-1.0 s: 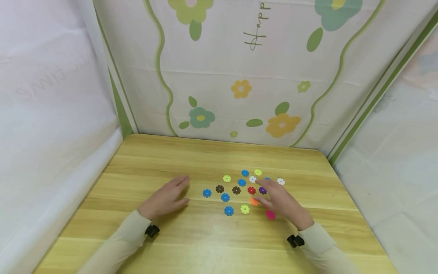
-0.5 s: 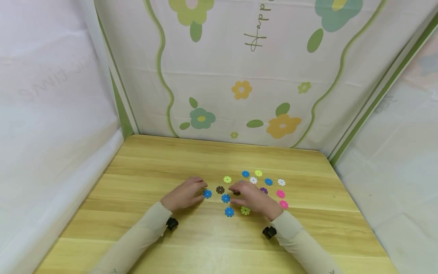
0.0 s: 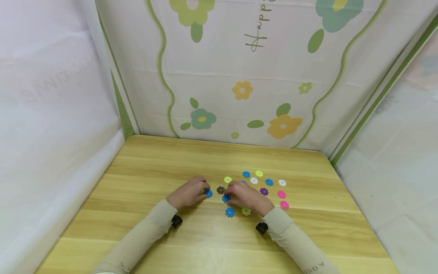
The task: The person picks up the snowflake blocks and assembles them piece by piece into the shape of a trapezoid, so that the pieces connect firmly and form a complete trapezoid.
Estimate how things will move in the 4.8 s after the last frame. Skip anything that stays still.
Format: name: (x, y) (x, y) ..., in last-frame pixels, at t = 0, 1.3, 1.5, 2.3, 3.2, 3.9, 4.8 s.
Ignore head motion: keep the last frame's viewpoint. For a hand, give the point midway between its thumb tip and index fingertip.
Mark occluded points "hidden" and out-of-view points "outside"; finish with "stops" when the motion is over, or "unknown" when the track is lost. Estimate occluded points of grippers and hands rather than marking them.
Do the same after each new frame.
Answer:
blue snowflake block: (226, 198) (229, 186) (225, 190) (222, 193) stops
blue snowflake block: (230, 212) (230, 212) (230, 212) (230, 212) (229, 213) (232, 207) (231, 193)
left hand: (208, 197) (214, 193) (215, 193) (217, 195) (213, 195) stops
right hand: (225, 203) (230, 190) (228, 192) (225, 194) (229, 215) (233, 209) (233, 193)

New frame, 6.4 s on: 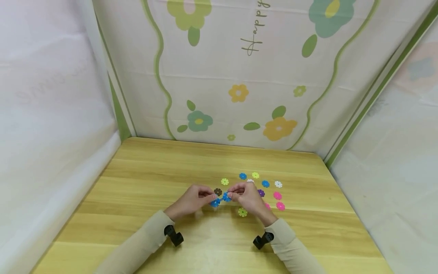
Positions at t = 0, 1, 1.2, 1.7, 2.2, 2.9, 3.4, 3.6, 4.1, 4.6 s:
blue snowflake block: (215, 202) (214, 206) (213, 205) (211, 206) (210, 206) (209, 206) (210, 206) (207, 204) (201, 204) (199, 204)
blue snowflake block: (221, 199) (220, 202) (218, 201) (217, 202) (216, 201) (215, 202) (215, 201) (213, 200) (206, 198) (204, 199)
blue snowflake block: (227, 196) (226, 197) (224, 197) (222, 198) (221, 198) (221, 199) (221, 198) (219, 196) (212, 194) (210, 194)
yellow snowflake block: (242, 212) (242, 212) (242, 212) (243, 211) (234, 195) (226, 193) (225, 193) (223, 191) (217, 188) (215, 189)
left hand: (216, 199) (225, 197) (223, 196) (222, 198) (221, 196) (220, 197) (220, 197) (217, 195) (210, 193) (208, 194)
right hand: (228, 196) (236, 202) (242, 209) (242, 215) (234, 196) (228, 195) (225, 195) (225, 193) (217, 192) (218, 197)

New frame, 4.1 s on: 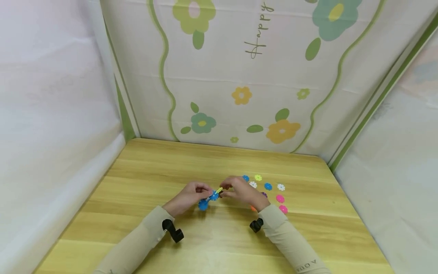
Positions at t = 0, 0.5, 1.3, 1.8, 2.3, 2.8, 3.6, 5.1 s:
blue snowflake block: (203, 205) (201, 206) (201, 205) (202, 205) (204, 206) (207, 211) (214, 217) (213, 220)
blue snowflake block: (209, 199) (207, 200) (207, 200) (209, 200) (210, 202) (213, 205) (219, 211) (216, 214)
blue snowflake block: (214, 196) (212, 196) (212, 195) (214, 196) (215, 199) (218, 202) (222, 206) (220, 208)
yellow snowflake block: (219, 190) (217, 190) (218, 189) (220, 191) (221, 194) (224, 197) stops
brown snowflake block: (221, 194) (220, 194) (225, 187) (227, 187) (227, 190) (228, 193) (232, 195) (228, 195)
brown snowflake block: (237, 196) (237, 196) (237, 196) (237, 196) (237, 196) (237, 196) (237, 196) (235, 185)
left hand: (213, 194) (211, 195) (211, 195) (213, 196) (215, 197) (218, 198) (230, 196) (227, 197)
right hand: (219, 193) (220, 199) (225, 189) (226, 186) (227, 190) (229, 193) (234, 190) (237, 185)

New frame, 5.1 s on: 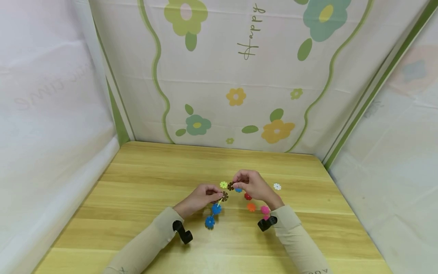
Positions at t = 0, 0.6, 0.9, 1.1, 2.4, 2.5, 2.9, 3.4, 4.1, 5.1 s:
brown snowflake block: (231, 186) (231, 190) (230, 192) (229, 194) (224, 193) (224, 193) (223, 192) (225, 192) (227, 196) (227, 198)
yellow snowflake block: (223, 185) (223, 185) (223, 185) (223, 185) (222, 184) (222, 184) (226, 185) (230, 184) (232, 190) (232, 192)
right hand: (233, 186) (231, 189) (230, 191) (229, 193) (222, 186) (223, 186) (227, 185) (232, 183) (232, 189) (232, 191)

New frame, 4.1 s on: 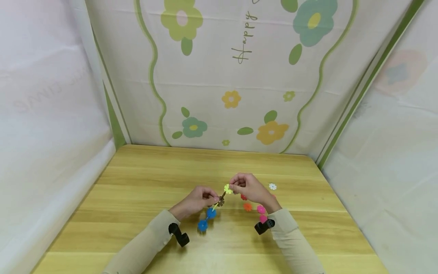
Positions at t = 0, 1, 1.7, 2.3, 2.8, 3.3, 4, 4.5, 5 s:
left hand: (219, 202) (224, 193) (224, 191) (224, 192) stops
right hand: (229, 188) (228, 191) (235, 187) (236, 190) (236, 185) (233, 184) (230, 187) (245, 195) (248, 209)

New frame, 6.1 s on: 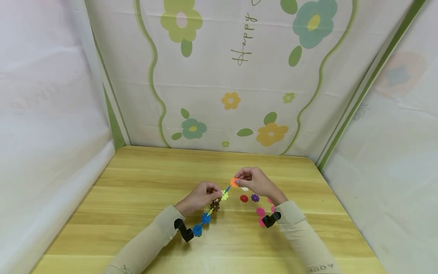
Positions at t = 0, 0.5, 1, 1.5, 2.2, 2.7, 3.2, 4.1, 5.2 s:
red snowflake block: (244, 199) (244, 199) (244, 199) (244, 199) (244, 199) (244, 199) (243, 198) (237, 179) (233, 184)
left hand: (222, 195) (223, 195) (223, 197) (222, 195) (228, 188) stops
right hand: (235, 182) (233, 184) (232, 184) (232, 185) (231, 187) (241, 188) (243, 201) (239, 180) (235, 183)

